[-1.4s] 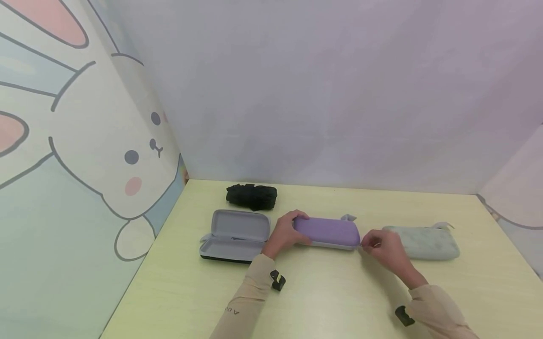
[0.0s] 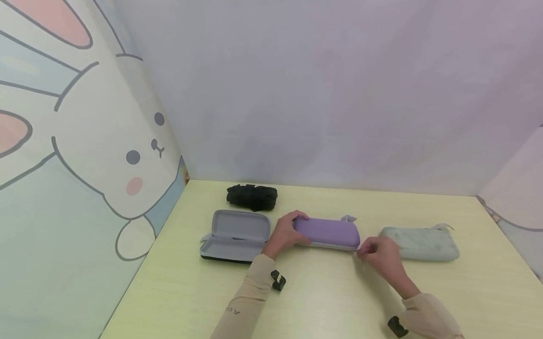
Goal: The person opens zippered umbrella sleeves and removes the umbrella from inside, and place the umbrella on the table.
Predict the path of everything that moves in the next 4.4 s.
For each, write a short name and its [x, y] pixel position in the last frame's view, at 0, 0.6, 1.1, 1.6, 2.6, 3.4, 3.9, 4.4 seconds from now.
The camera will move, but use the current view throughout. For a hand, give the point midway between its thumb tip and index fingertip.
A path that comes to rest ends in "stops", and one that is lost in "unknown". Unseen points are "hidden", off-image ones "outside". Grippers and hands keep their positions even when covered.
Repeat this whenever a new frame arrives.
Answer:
right hand: [364, 258] [360, 260] [352, 258] [348, 257] [336, 255] [335, 255] [324, 255] [317, 253]

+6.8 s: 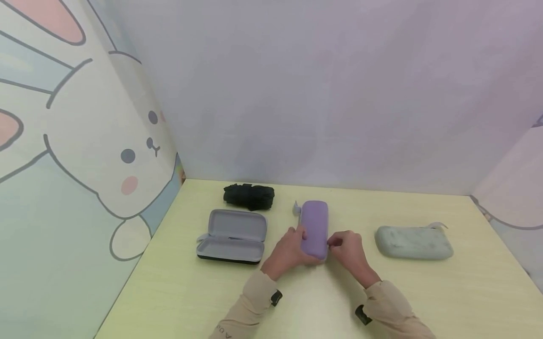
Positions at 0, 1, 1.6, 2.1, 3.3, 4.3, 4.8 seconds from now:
left hand: [314, 254] [323, 250] stops
right hand: [333, 248] [336, 250] [336, 255] [336, 256] [337, 265] [327, 272] [320, 274]

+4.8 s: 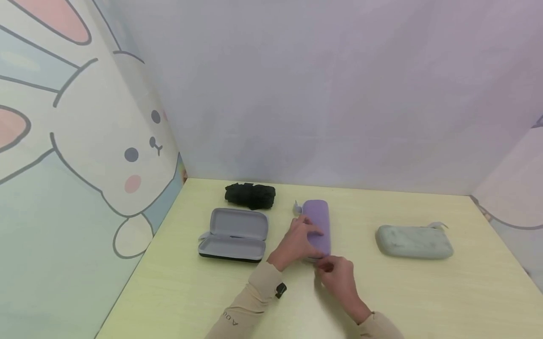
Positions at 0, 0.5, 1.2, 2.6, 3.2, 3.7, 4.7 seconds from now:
left hand: [326, 248] [325, 248] [307, 228] [301, 225] stops
right hand: [321, 273] [314, 272] [328, 271] [357, 249] [357, 251] [355, 252] [345, 254]

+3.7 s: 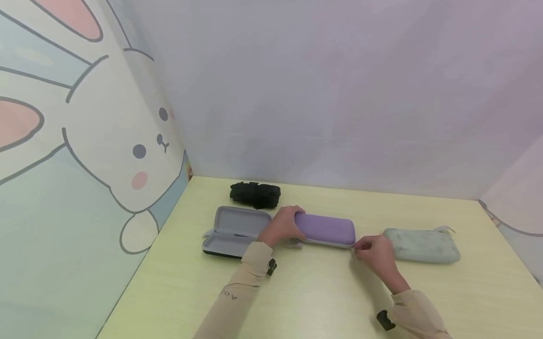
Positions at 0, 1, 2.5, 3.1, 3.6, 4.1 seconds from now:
purple zippered case: [325, 231] [325, 230] [324, 230] [325, 230] [326, 233] [325, 244]
left hand: [307, 229] [307, 228] [307, 229] [307, 230] [309, 228] [311, 248]
right hand: [360, 254] [349, 255] [321, 251] [317, 251] [345, 238] [366, 233]

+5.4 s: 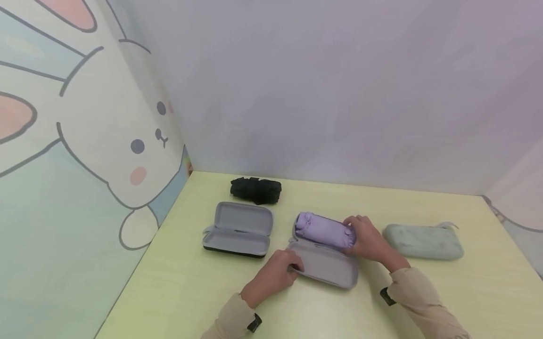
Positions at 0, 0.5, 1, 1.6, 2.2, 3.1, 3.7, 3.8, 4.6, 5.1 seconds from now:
purple zippered case: [323, 251] [327, 249] [327, 248] [328, 248] [327, 247] [327, 246] [327, 246] [327, 246] [329, 240] [329, 240]
folded lilac umbrella: [325, 231] [327, 229] [328, 228] [332, 227] [337, 205] [323, 194] stops
left hand: [300, 277] [305, 277] [305, 276] [306, 275] [307, 275] [309, 275] [309, 274] [308, 274] [325, 244] [357, 234]
right hand: [345, 242] [345, 238] [351, 237] [358, 237] [363, 218] [344, 199] [345, 203] [345, 205] [351, 201] [372, 199]

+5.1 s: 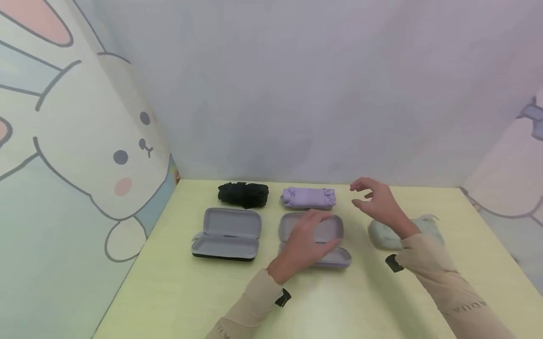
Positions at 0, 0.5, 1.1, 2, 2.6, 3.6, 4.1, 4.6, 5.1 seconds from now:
left hand: [340, 231] [367, 226] [390, 228] [393, 236] stops
right hand: [355, 196] [385, 206] [425, 213] [433, 219] [437, 224] [438, 222] [443, 227] [449, 233] [451, 238]

